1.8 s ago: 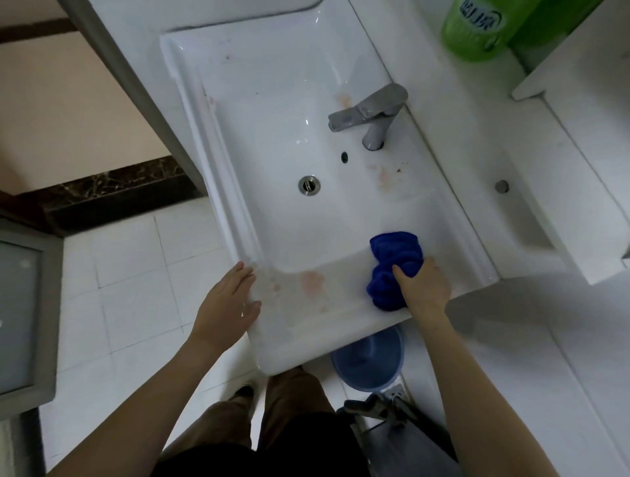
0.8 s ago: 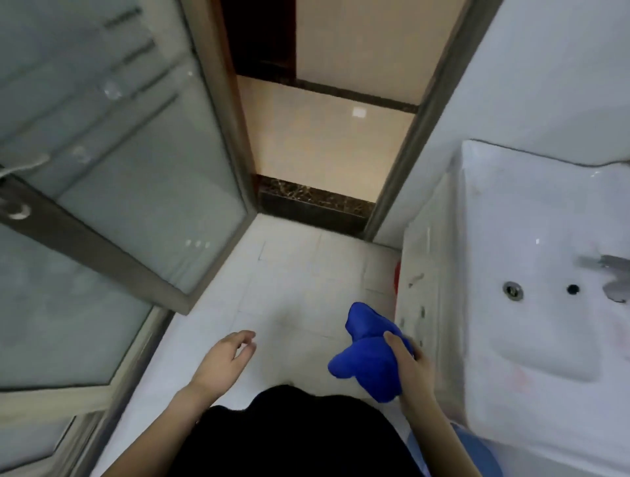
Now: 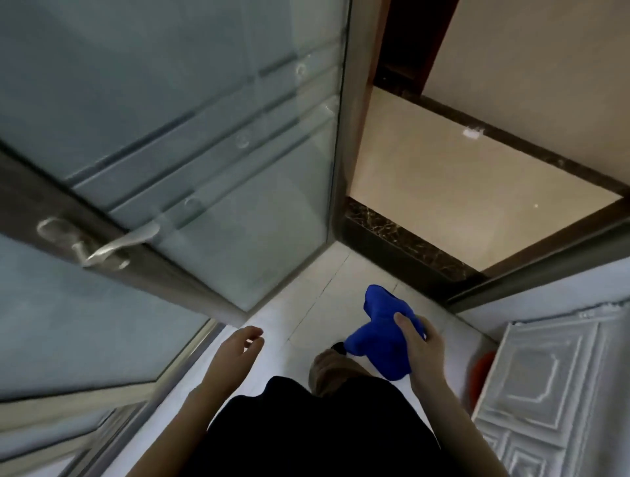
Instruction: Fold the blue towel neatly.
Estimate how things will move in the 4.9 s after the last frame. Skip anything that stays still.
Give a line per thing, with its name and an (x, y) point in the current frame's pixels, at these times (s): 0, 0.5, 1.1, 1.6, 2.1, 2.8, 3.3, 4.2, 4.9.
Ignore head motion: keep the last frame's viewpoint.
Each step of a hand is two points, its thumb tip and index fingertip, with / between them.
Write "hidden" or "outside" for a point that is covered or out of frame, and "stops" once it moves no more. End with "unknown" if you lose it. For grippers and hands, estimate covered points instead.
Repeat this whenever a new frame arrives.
blue towel: (384, 334) (434, 248) (515, 283) outside outside outside outside outside outside
left hand: (260, 341)/(266, 334) (355, 217)/(355, 221) (476, 201)/(477, 206) (590, 306)/(587, 311) outside outside outside outside outside
right hand: (396, 313)/(397, 318) (450, 236)/(454, 238) (528, 296)/(523, 297) outside outside outside outside outside outside

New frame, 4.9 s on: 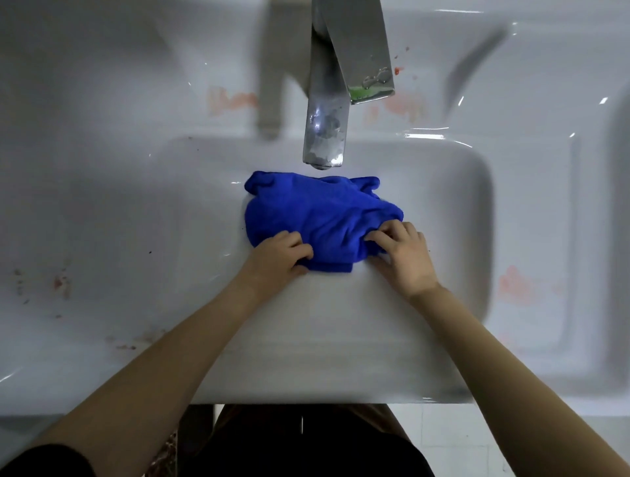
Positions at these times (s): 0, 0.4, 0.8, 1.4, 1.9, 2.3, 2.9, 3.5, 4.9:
blue towel: (321, 219) (320, 227) (318, 229) (314, 232) (315, 237) (316, 248) (315, 233) (317, 220) (304, 243)
left hand: (305, 271)/(306, 259) (270, 272)/(267, 270) (290, 262)/(272, 282) (271, 260)/(266, 264) (270, 273)/(276, 270) (262, 282)/(254, 296) (245, 242)/(245, 252) (240, 200)/(229, 201) (252, 243)/(247, 234)
right hand: (372, 256)/(369, 241) (383, 276)/(382, 271) (362, 268)/(382, 268) (376, 258)/(384, 272) (393, 250)/(389, 274) (379, 262)/(399, 281) (395, 239)/(404, 255) (398, 205)/(398, 230) (359, 241)/(387, 225)

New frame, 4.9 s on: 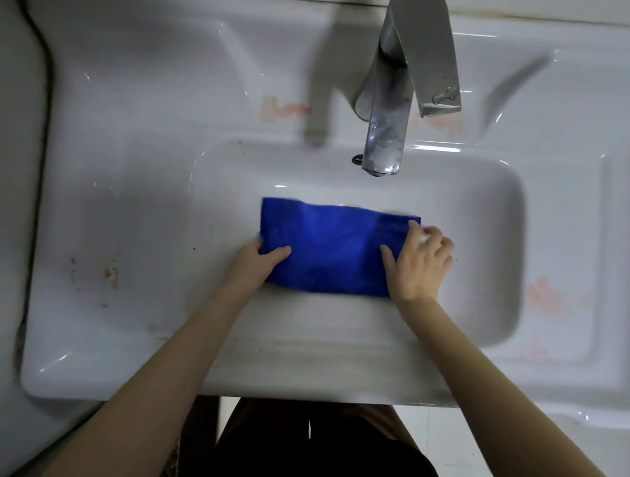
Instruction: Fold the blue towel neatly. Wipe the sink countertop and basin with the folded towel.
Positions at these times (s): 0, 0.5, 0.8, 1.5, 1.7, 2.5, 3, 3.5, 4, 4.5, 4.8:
blue towel: (335, 248) (340, 244) (362, 225) (351, 231) (333, 224) (350, 235) (352, 223) (353, 230) (354, 238) (229, 204) (154, 131)
left hand: (286, 245)/(280, 236) (284, 235)/(279, 226) (291, 206)/(287, 207) (274, 231)/(273, 219) (260, 236)/(261, 208) (260, 238)/(261, 208) (262, 242)/(260, 211) (262, 244)/(261, 212) (255, 236)/(256, 210) (87, 333)/(84, 303) (81, 364)/(84, 346)
right hand: (388, 248)/(415, 234) (389, 248)/(397, 249) (430, 219)/(435, 218) (406, 230)/(410, 229) (346, 230)/(352, 223) (376, 242)/(383, 239) (332, 250)/(344, 232) (345, 231)/(368, 233) (352, 229)/(354, 231) (206, 202)/(227, 190) (140, 130)/(148, 89)

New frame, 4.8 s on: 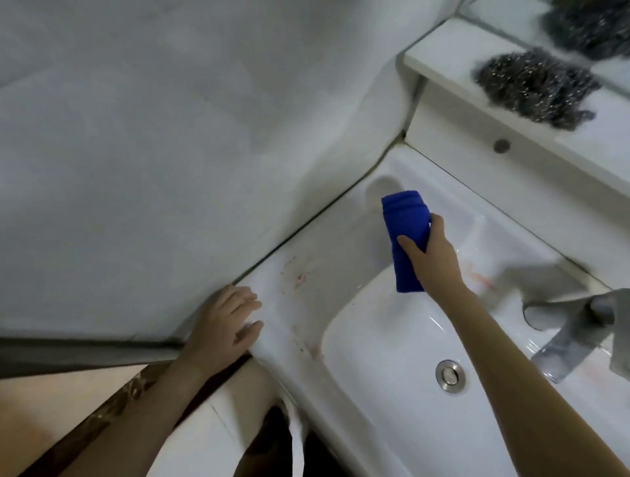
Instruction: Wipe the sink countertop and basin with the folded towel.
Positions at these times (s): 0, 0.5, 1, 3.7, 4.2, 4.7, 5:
blue towel: (407, 238) (343, 252) (322, 261) (358, 241) (421, 166) (439, 187) (361, 222)
left hand: (259, 318)/(260, 307) (256, 314)/(255, 321) (254, 313)/(254, 322) (253, 344)/(256, 324) unknown
right hand: (404, 234)/(422, 219) (340, 265)/(345, 247) (321, 268)/(324, 248) (358, 251)/(355, 231) (422, 184)/(426, 153) (434, 199)/(446, 175) (353, 223)/(365, 208)

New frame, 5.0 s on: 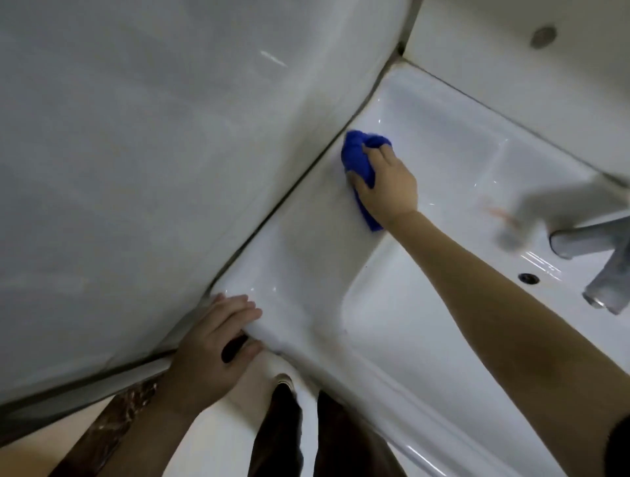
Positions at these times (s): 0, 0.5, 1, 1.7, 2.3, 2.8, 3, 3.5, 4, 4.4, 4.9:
blue towel: (362, 169) (329, 215) (331, 358) (266, 309) (330, 218) (390, 158) (315, 228) (338, 367) (388, 178) (348, 187) (368, 305)
left hand: (261, 336)/(259, 312) (259, 338)/(248, 310) (235, 331)/(230, 307) (232, 327)/(229, 302) (265, 342)/(250, 308) (266, 335)/(244, 308) (255, 333)/(241, 310) (248, 325)/(251, 310) (261, 314)/(256, 311) (263, 315)/(257, 311) (265, 318)/(249, 312)
right hand: (354, 172)/(364, 151) (323, 221)/(331, 198) (315, 356)/(308, 341) (251, 303)/(252, 285) (324, 221)/(336, 204) (386, 165)/(403, 150) (305, 233)/(320, 210) (328, 373)/(310, 350) (386, 181)/(389, 159) (345, 192)/(353, 171) (363, 305)/(345, 287)

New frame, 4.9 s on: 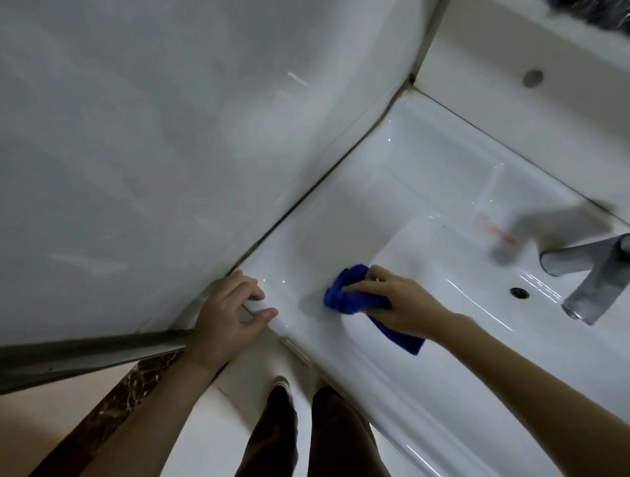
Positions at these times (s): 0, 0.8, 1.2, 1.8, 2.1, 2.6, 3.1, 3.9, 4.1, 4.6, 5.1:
blue towel: (366, 303) (315, 311) (424, 436) (351, 369) (432, 446) (337, 359) (361, 377) (379, 395) (467, 475) (425, 439) outside
left hand: (273, 306)/(259, 300) (272, 307)/(259, 303) (271, 311)/(261, 306) (261, 309)/(261, 307) (262, 309)/(260, 307) (263, 308)/(261, 306) (262, 306)/(261, 306) (356, 392)/(348, 376) (357, 394)/(348, 382) (369, 406)/(346, 382) (367, 404)/(343, 379)
right hand: (362, 303)/(346, 286) (316, 314)/(298, 294) (406, 431)/(399, 414) (340, 360)/(347, 356) (413, 424)/(417, 419) (328, 341)/(331, 344) (354, 362)/(354, 362) (374, 377)/(371, 370) (461, 452)/(455, 445) (426, 429)/(423, 408) outside

